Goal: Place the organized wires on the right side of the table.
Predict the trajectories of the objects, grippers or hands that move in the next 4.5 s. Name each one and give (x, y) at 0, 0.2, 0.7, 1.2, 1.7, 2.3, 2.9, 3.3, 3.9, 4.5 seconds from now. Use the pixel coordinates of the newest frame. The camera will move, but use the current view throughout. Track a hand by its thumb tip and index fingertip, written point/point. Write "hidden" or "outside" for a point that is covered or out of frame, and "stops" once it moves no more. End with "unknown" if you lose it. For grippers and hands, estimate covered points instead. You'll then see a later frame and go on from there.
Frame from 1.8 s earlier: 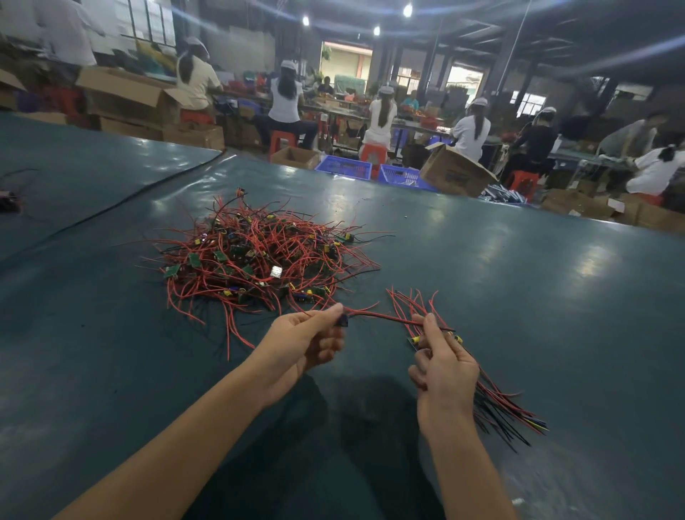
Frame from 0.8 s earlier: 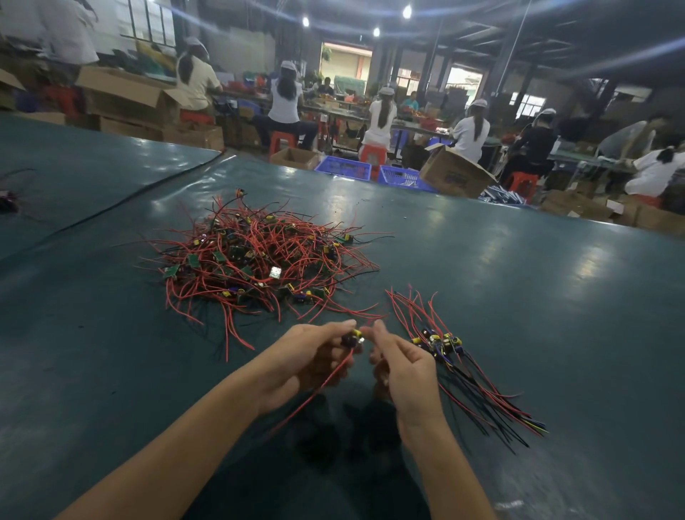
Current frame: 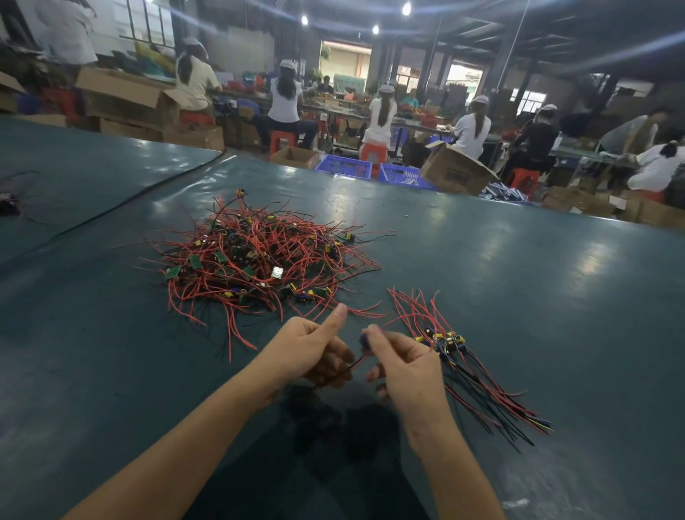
small circuit board with red and black wires: (365, 342) (417, 248) (389, 267) stops
small circuit board with red and black wires: (306, 294) (306, 294) (306, 294) (306, 294) (338, 316) (337, 327) (349, 315) (364, 323) (351, 331) (339, 320)
left hand: (347, 304)/(353, 359) (309, 294)/(312, 328) (293, 322)/(287, 303) (289, 317)/(282, 302) (332, 327)/(332, 330) (333, 310)/(339, 320) (341, 306)/(323, 272) (345, 306)/(347, 296) (347, 307)/(346, 318) (338, 294)/(329, 307)
right hand: (368, 328)/(359, 344) (422, 235)/(412, 255) (368, 318)/(365, 316) (360, 335)/(352, 333) (358, 335)/(352, 334) (357, 352)/(337, 347) (361, 321)/(342, 351) (375, 315)/(362, 319) (363, 322)/(355, 316) (379, 322)/(380, 324)

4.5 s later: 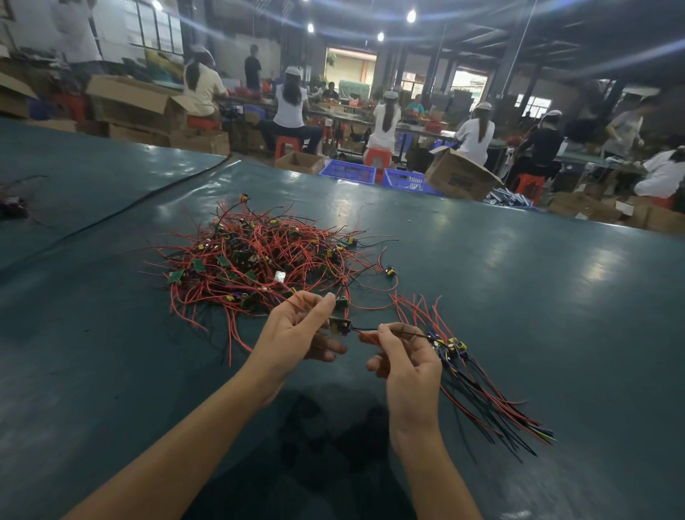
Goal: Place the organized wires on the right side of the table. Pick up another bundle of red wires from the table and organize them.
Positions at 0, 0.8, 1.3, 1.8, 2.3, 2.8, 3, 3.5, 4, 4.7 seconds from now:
small circuit board with red and black wires: (338, 326) (316, 321) (335, 339) (340, 341) (331, 340) (330, 339) (338, 344) (350, 336) (319, 288) (340, 322)
left hand: (338, 300)/(329, 312) (345, 322)/(344, 315) (357, 332)/(359, 338) (366, 336)/(364, 353) (358, 334)/(357, 347) (359, 335)/(358, 343) (364, 343)/(365, 351) (374, 340)/(376, 340) (311, 280)/(324, 292) (343, 294)/(337, 342)
right hand: (379, 328)/(380, 330) (368, 323)/(347, 341) (366, 325)/(356, 333) (371, 321)/(364, 325) (386, 316)/(374, 320) (365, 318)/(357, 332) (382, 315)/(370, 321) (437, 313)/(428, 319) (417, 312)/(404, 318) (361, 318)/(327, 348)

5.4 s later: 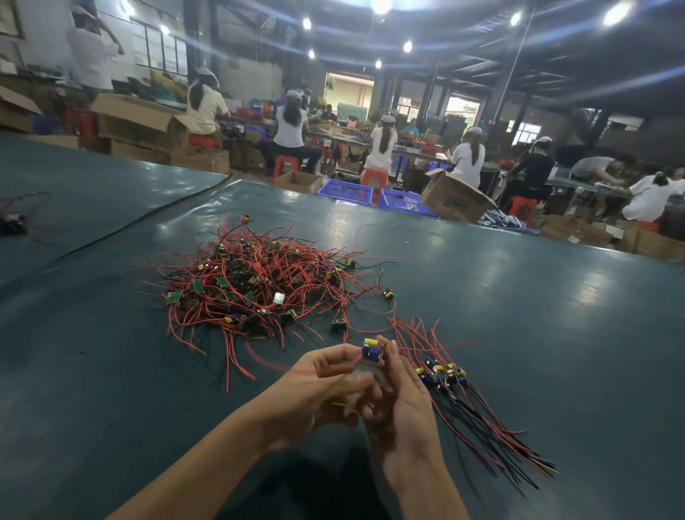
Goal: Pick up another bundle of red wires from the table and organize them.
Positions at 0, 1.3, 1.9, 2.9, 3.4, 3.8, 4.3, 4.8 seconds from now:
small circuit board with red and black wires: (371, 351) (343, 359) (331, 351) (441, 380) (439, 387) stops
small circuit board with red and black wires: (338, 326) (338, 326) (338, 326) (338, 326) (338, 326) (338, 326) (322, 337) (305, 352)
left hand: (378, 378)/(386, 366) (367, 352)/(354, 383) (359, 346)/(344, 362) (302, 351)/(297, 325) (298, 354)/(288, 330) (297, 350)/(291, 328) (300, 345)/(302, 343) (303, 342)/(311, 349)
right hand: (377, 348)/(361, 343) (365, 347)/(358, 352) (375, 342)/(356, 357) (426, 367)/(444, 349) (386, 375)/(405, 358) (328, 352)/(336, 328) (308, 349)/(313, 348) (302, 387)/(302, 373)

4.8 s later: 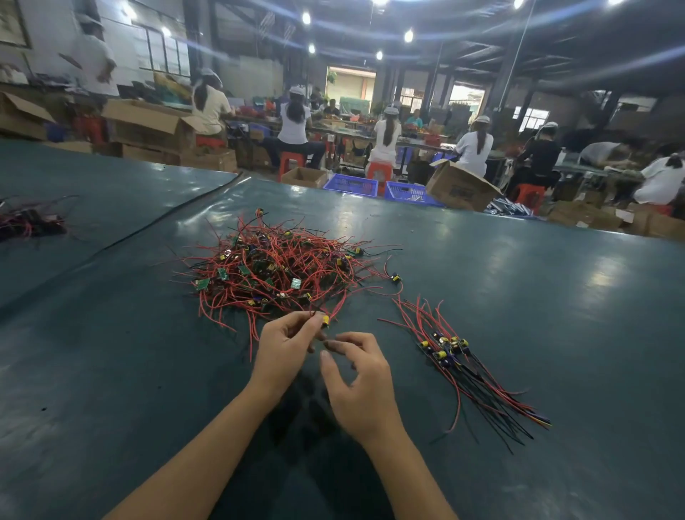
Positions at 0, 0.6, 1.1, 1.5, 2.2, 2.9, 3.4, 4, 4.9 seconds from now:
small circuit board with red and black wires: (323, 322) (333, 342) (352, 341) (348, 341) (352, 344) (343, 343) (339, 340) (304, 299) (342, 338)
left hand: (320, 316)/(327, 323) (327, 324)/(343, 337) (327, 328)/(336, 336) (345, 316)/(345, 342) (364, 342)/(356, 348) (357, 337)/(350, 343) (354, 332)/(346, 339) (306, 300)/(308, 307) (334, 333)/(355, 359)
right hand: (322, 352)/(321, 343) (344, 332)/(334, 333) (369, 332)/(360, 343) (365, 328)/(360, 337) (362, 332)/(349, 338) (349, 330)/(337, 338) (422, 326)/(413, 325) (412, 314)/(388, 343) (359, 326)/(341, 336)

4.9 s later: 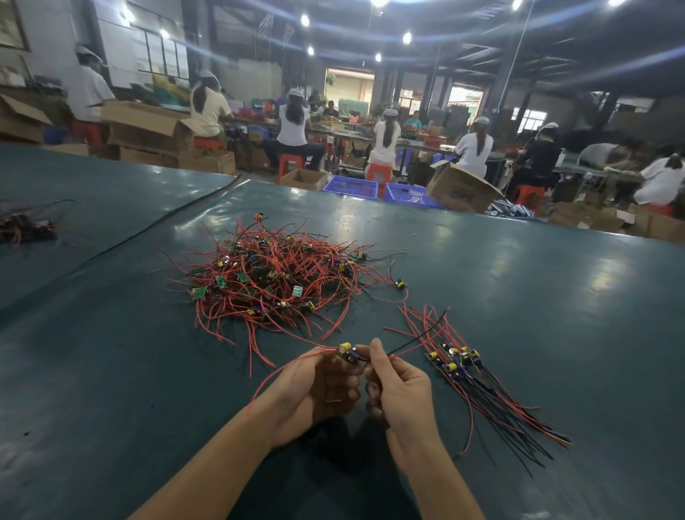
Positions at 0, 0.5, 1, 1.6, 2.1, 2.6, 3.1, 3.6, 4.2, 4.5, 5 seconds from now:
small circuit board with red and black wires: (349, 353) (352, 352) (350, 347) (355, 349) (343, 346) (351, 355) (393, 342) (432, 366) (438, 364) stops
small circuit board with red and black wires: hidden hidden hidden hidden hidden (282, 306) (282, 306) (282, 306) (291, 320) (295, 329) (344, 334)
left hand: (340, 346)/(364, 375) (367, 346)/(375, 357) (364, 344)/(371, 350) (369, 350)/(373, 353) (360, 342)/(362, 355) (349, 334)/(363, 358) (306, 312)/(319, 316) (297, 340)/(283, 300) (290, 330)/(282, 308) (303, 333)/(303, 324) (352, 337)/(352, 318)
right hand: (367, 340)/(348, 351) (370, 338)/(354, 350) (440, 328)/(427, 332) (414, 334)/(410, 349) (429, 325)/(454, 309) (351, 359)/(353, 349) (392, 345)/(395, 345) (412, 349)/(418, 335) (369, 359)/(372, 344) (368, 362)/(369, 346) (372, 346)/(358, 365)

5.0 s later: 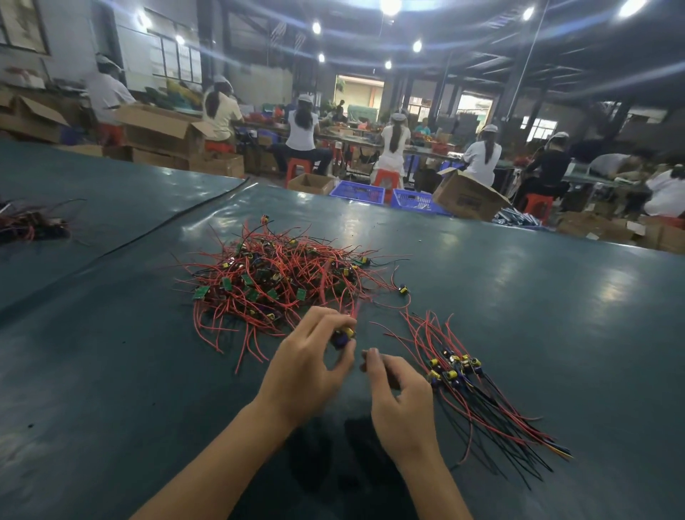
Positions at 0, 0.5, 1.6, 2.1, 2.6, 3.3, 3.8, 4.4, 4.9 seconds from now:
small circuit board with red and black wires: (342, 337) (358, 359) (354, 355) (361, 355) (362, 359) (366, 362) (345, 341) (322, 311) (349, 341)
left hand: (352, 341)/(352, 322) (370, 353)/(373, 334) (381, 349)/(374, 363) (381, 356)/(374, 364) (380, 363)/(366, 371) (382, 364)/(371, 374) (367, 337)/(363, 349) (323, 301)/(331, 315) (351, 327)/(358, 361)
right hand: (371, 350)/(356, 369) (380, 343)/(371, 348) (393, 338)/(389, 347) (419, 335)/(411, 346) (420, 338)/(419, 354) (400, 341)/(401, 359) (444, 337)/(443, 352) (454, 335)/(402, 341) (370, 339)/(353, 352)

